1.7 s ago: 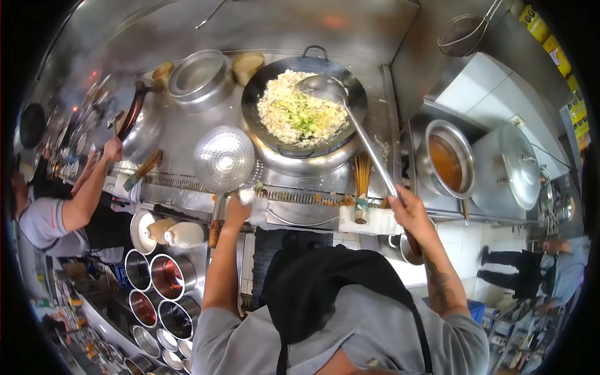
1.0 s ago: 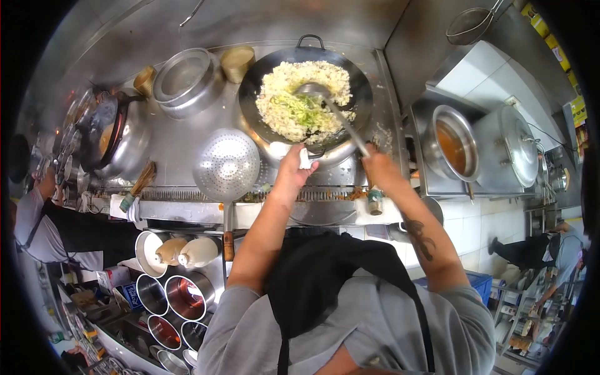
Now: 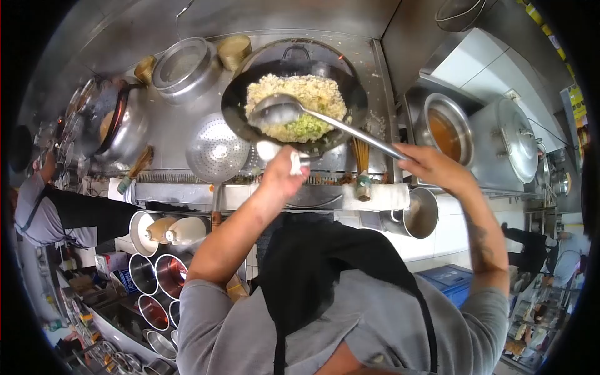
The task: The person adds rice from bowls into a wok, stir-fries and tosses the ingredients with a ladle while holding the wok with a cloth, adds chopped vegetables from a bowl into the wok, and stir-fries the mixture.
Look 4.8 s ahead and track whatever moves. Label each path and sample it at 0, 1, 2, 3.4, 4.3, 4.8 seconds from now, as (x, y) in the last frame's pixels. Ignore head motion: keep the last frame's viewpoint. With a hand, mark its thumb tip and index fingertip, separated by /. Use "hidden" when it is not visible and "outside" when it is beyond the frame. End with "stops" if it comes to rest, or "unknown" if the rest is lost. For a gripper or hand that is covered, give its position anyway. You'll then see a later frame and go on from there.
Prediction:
black wok: (294, 108) (289, 82) (296, 99) (293, 112) (290, 104) (305, 111)
long steel ladle: (323, 118) (330, 94) (329, 106) (332, 100) (326, 98) (330, 121)
white cloth: (281, 156) (274, 134) (279, 156) (282, 187) (283, 156) (277, 161)
left hand: (296, 147)/(298, 147) (288, 128)/(287, 128) (290, 155)/(293, 154) (293, 172)/(295, 174) (295, 145)/(298, 146) (293, 155)/(296, 153)
right hand: (401, 163)/(393, 143) (371, 130)/(370, 116) (381, 141)/(378, 125) (385, 143)/(382, 124) (378, 134)/(375, 120) (385, 153)/(379, 139)

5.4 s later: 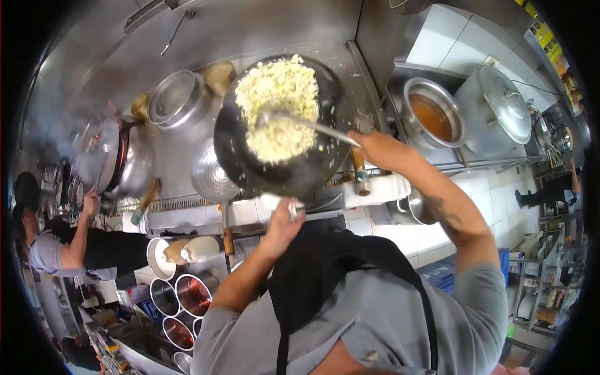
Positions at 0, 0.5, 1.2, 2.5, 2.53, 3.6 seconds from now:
black wok: (283, 127) (279, 115) (277, 101) (281, 122) (281, 123) (272, 96)
long steel ladle: (309, 124) (311, 109) (323, 66) (310, 117) (310, 121) (298, 93)
white cloth: (279, 203) (270, 177) (261, 150) (277, 194) (277, 200) (268, 145)
left hand: (289, 188)/(292, 187) (282, 172)/(284, 173) (273, 147)/(274, 148) (286, 176)/(289, 176) (286, 180)/(289, 181) (277, 139)/(278, 140)
right hand: (360, 151)/(353, 136) (368, 141)/(364, 122) (385, 108)/(382, 91) (361, 141)/(355, 126) (363, 143)/(356, 128) (376, 91)/(368, 84)

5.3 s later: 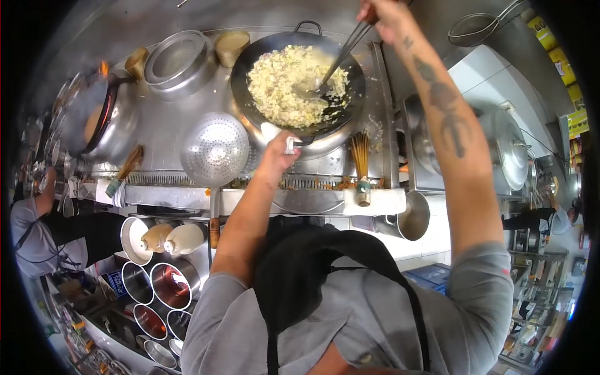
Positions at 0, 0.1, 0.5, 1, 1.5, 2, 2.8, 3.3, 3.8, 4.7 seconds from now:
black wok: (297, 85) (298, 86) (299, 106) (299, 113) (296, 85) (291, 86) (295, 84) (296, 101) (295, 93) (294, 81)
long steel ladle: (337, 62) (340, 60) (326, 85) (339, 84) (362, 16) (285, 48) (328, 44) (316, 82) (316, 67) (315, 34)
white cloth: (278, 136) (278, 136) (280, 149) (278, 154) (277, 136) (274, 135) (277, 137) (275, 151) (275, 145) (275, 135)
left hand: (293, 133)/(292, 133) (292, 133)/(292, 133) (295, 156)/(298, 155) (293, 149)/(295, 150) (289, 134)/(290, 134) (290, 133)/(290, 134) (291, 132)/(289, 133) (291, 157)/(293, 155) unknown

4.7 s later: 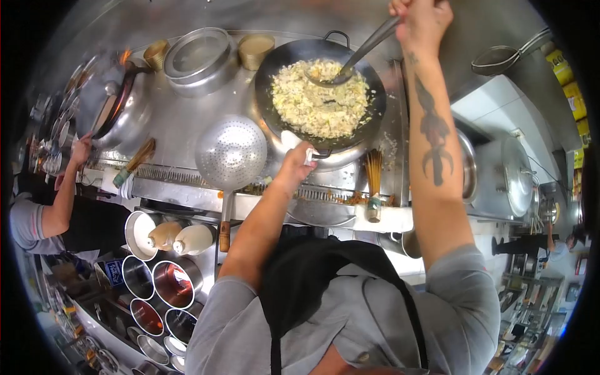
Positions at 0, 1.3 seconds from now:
black wok: (320, 94) (323, 122)
long steel ladle: (358, 55) (370, 112)
white cloth: (296, 145) (299, 159)
left hand: (309, 142)/(311, 144) (312, 167)/(315, 167)
right hand: outside (455, 21)/(453, 31)

